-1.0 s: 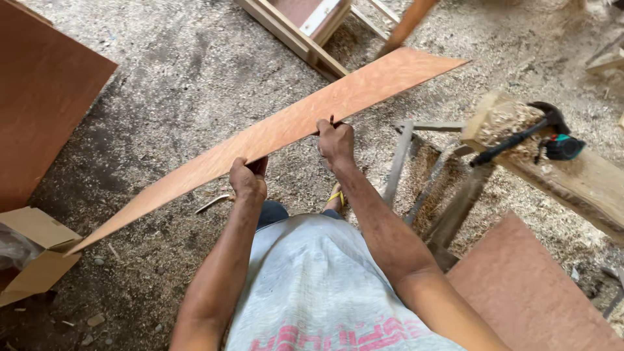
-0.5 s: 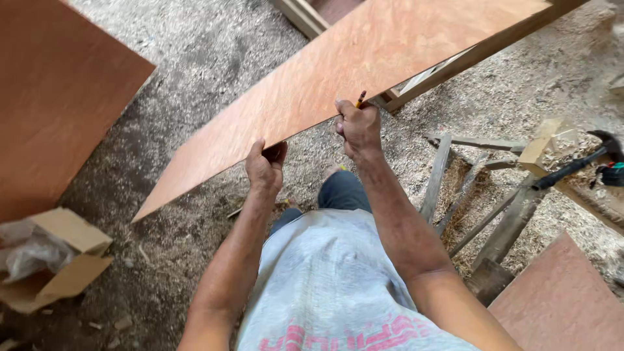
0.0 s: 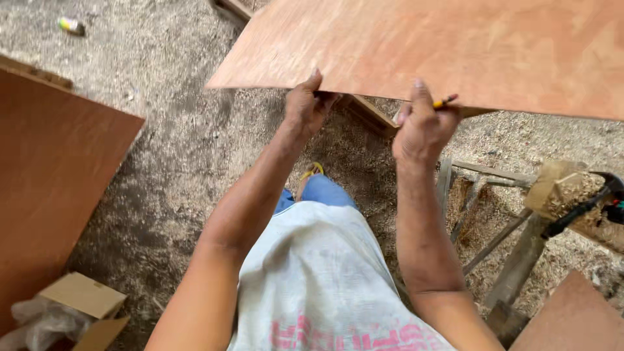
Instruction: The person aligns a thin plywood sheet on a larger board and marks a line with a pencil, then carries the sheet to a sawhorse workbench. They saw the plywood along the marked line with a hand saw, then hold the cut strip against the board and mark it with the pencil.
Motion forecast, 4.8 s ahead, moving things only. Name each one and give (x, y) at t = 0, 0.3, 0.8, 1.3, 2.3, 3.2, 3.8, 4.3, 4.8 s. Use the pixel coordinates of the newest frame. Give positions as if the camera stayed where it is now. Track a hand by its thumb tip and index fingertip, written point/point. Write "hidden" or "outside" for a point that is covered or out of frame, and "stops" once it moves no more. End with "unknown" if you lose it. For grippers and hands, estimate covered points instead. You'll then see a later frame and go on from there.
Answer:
thin reddish plywood sheet: (429, 44) (417, 11) (404, 0) (408, 11) (386, 15) (341, 36) (338, 48) (340, 42) (339, 43)
yellow pencil: (441, 102) (452, 66) (393, 55) (405, 52) (405, 83) (369, 84) (368, 111) stops
left hand: (314, 72)/(326, 76) (335, 31)/(343, 36) (316, 7)/(318, 12) (327, 2)/(332, 6) (327, 44)/(326, 46) (320, 50)/(317, 51) (322, 67)/(322, 69) (318, 72)/(315, 73) (317, 72)/(317, 74)
right hand: (419, 81)/(421, 97) (431, 48)/(433, 59) (382, 35)/(387, 41) (393, 33)/(398, 34) (394, 69)/(403, 65) (361, 70)/(362, 77) (363, 99)/(362, 98) (359, 104)/(358, 103) (358, 104)/(358, 104)

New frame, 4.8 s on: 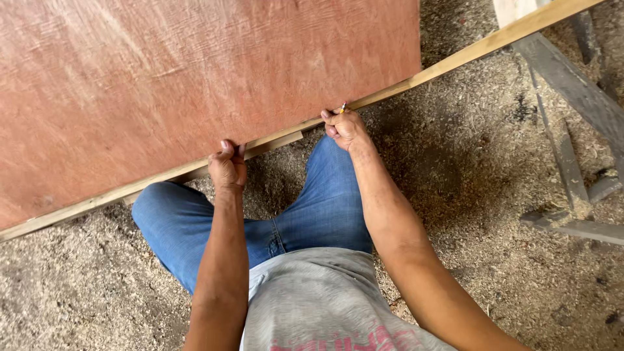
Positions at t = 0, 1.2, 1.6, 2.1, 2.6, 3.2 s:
thin reddish plywood sheet: (200, 76) (197, 75) (197, 72) (200, 75) (224, 70) (237, 70)
yellow pencil: (342, 109) (343, 104) (354, 99) (413, 104) (424, 91) (419, 97)
left hand: (227, 136)/(230, 140) (229, 130)/(232, 133) (234, 126)/(239, 130) (299, 122)/(297, 128) (357, 124)/(359, 91) (366, 46)/(373, 22)
right hand: (317, 109)/(315, 109) (315, 96)/(320, 98) (326, 84)/(329, 87) (398, 81)/(403, 87) (397, 82)/(421, 67) (394, 90)/(415, 76)

